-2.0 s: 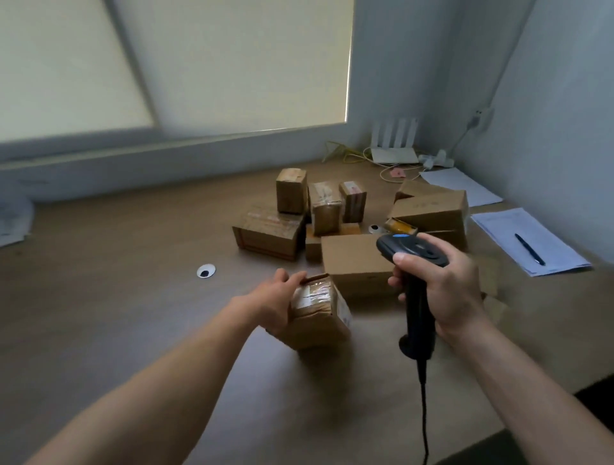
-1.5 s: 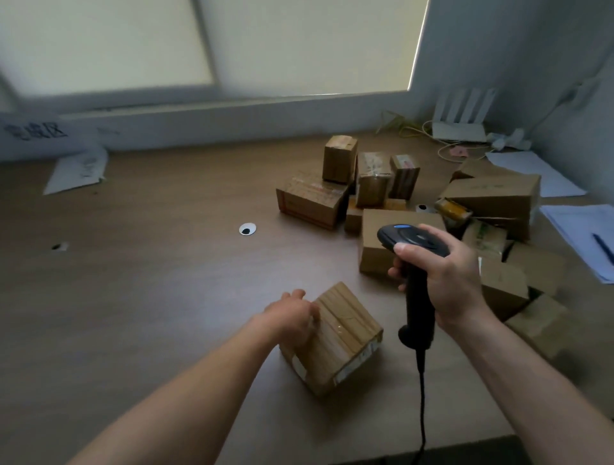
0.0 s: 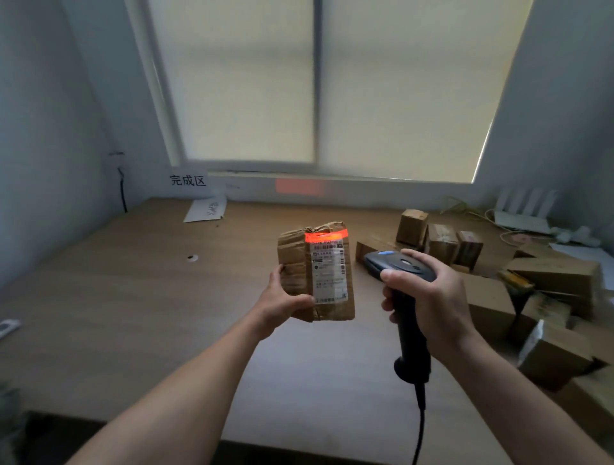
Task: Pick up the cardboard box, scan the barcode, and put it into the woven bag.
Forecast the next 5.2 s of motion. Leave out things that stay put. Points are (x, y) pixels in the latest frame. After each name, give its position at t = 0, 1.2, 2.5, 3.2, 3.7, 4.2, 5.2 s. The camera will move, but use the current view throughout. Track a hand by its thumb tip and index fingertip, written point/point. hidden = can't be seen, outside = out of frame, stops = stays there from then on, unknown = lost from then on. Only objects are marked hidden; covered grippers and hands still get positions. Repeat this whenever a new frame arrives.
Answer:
black handheld barcode scanner: (407, 312) (247, 293) outside (7, 371) (310, 371) (606, 428) (565, 306)
worn taped cardboard box: (317, 272) (143, 256) outside outside outside hidden hidden
large plain cardboard box: (485, 303) (485, 303) (485, 303) (485, 303) (485, 303) (485, 303) (477, 287)
left hand: (318, 303)/(290, 264) (192, 286)/(174, 254) outside outside (222, 318)/(211, 299) (400, 317)/(380, 294) (460, 300)/(460, 272)
right hand: (377, 274)/(394, 248) (212, 263)/(244, 229) outside outside/(25, 303) (281, 331)/(310, 291) (579, 367)/(590, 330) (556, 275)/(570, 265)

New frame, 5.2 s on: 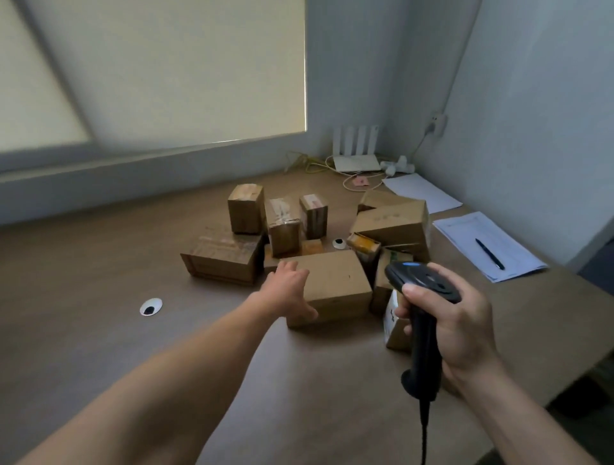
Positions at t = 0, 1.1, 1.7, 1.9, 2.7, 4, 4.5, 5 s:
black handheld barcode scanner: (423, 326) (379, 288) (370, 273) (367, 275) (268, 438) outside hidden hidden
large plain cardboard box: (329, 286) (326, 305) stops
small cardboard box marked 786: (283, 225) (283, 225) (282, 219) (288, 222) (152, 449) (106, 421) outside outside
left hand: (314, 312)/(309, 269) (309, 250)/(292, 237) (301, 225)/(278, 216) (298, 231)/(281, 214) outside/(160, 444) outside/(50, 421) outside unknown
right hand: (405, 284)/(415, 259) (366, 262)/(376, 243) (359, 251)/(372, 233) (357, 251)/(366, 234) (223, 408)/(256, 342) outside/(129, 421) unknown

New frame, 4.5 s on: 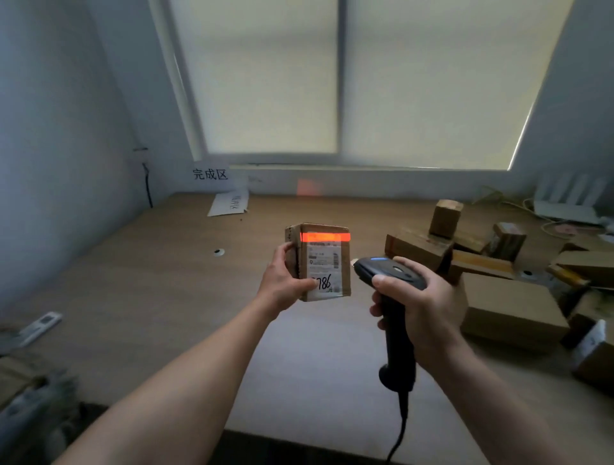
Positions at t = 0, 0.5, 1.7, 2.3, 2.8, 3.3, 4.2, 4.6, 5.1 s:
black handheld barcode scanner: (395, 318) (358, 375) outside outside outside outside outside outside outside
small cardboard box marked 786: (319, 262) (264, 292) outside outside outside outside outside outside outside
left hand: (321, 285)/(296, 244) (269, 315)/(236, 269) outside outside outside outside outside outside outside
right hand: (371, 280)/(385, 260) (326, 334)/(337, 289) outside outside outside outside outside outside outside

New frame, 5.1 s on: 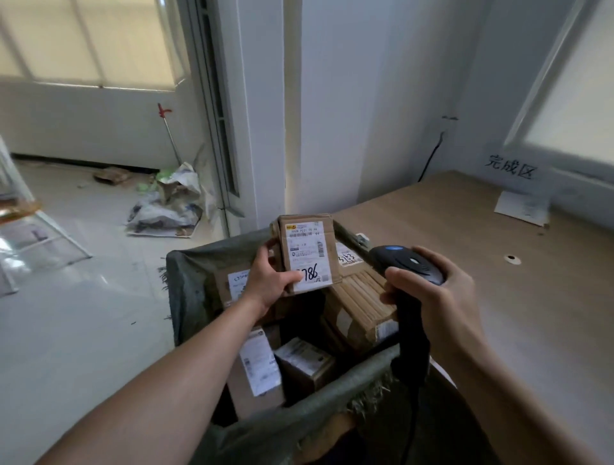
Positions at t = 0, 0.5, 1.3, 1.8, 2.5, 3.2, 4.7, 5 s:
black handheld barcode scanner: (410, 309) (343, 308) (412, 321) outside hidden hidden hidden hidden
small cardboard box marked 786: (305, 253) (236, 264) (248, 260) (286, 296) hidden hidden hidden hidden
left hand: (306, 277)/(283, 249) (228, 263)/(225, 263) (247, 272)/(238, 258) (507, 328)/(480, 298) unknown
right hand: (377, 275)/(396, 250) (316, 281)/(327, 250) (385, 296)/(399, 271) outside unknown

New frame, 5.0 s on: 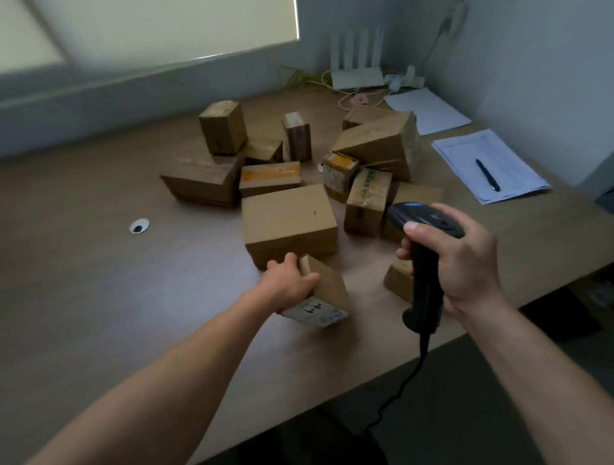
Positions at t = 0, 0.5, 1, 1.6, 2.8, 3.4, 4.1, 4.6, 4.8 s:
black handheld barcode scanner: (425, 264) (325, 303) (308, 361) outside hidden hidden hidden hidden hidden
small cardboard box with white label and black scribble: (319, 293) (255, 327) (239, 333) outside hidden hidden hidden hidden hidden
left hand: (318, 272)/(298, 260) (271, 338)/(258, 301) (249, 343)/(239, 298) (102, 389)/(54, 296) outside outside outside unknown
right hand: (407, 221)/(414, 205) (293, 261)/(324, 228) (281, 309)/(307, 273) outside/(83, 455) unknown

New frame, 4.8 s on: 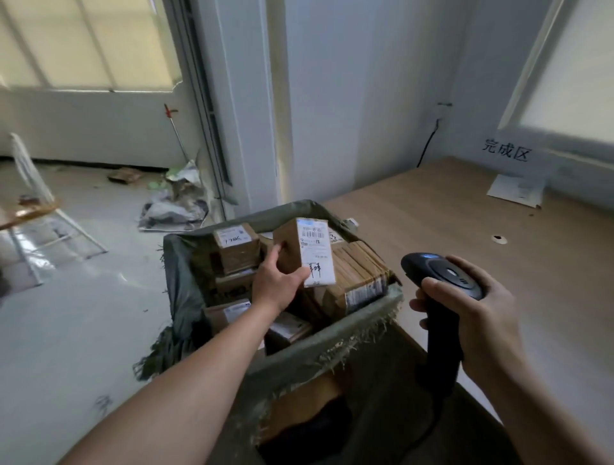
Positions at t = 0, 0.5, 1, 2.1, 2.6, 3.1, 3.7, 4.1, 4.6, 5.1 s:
black handheld barcode scanner: (442, 318) (420, 316) outside hidden hidden hidden hidden hidden hidden hidden
small cardboard box with white label and black scribble: (305, 251) (278, 289) (290, 314) hidden hidden hidden hidden hidden hidden hidden
left hand: (308, 268)/(289, 246) (279, 283)/(269, 274) (434, 303)/(420, 282) unknown
right hand: (427, 292)/(441, 251) (395, 293)/(421, 261) outside unknown

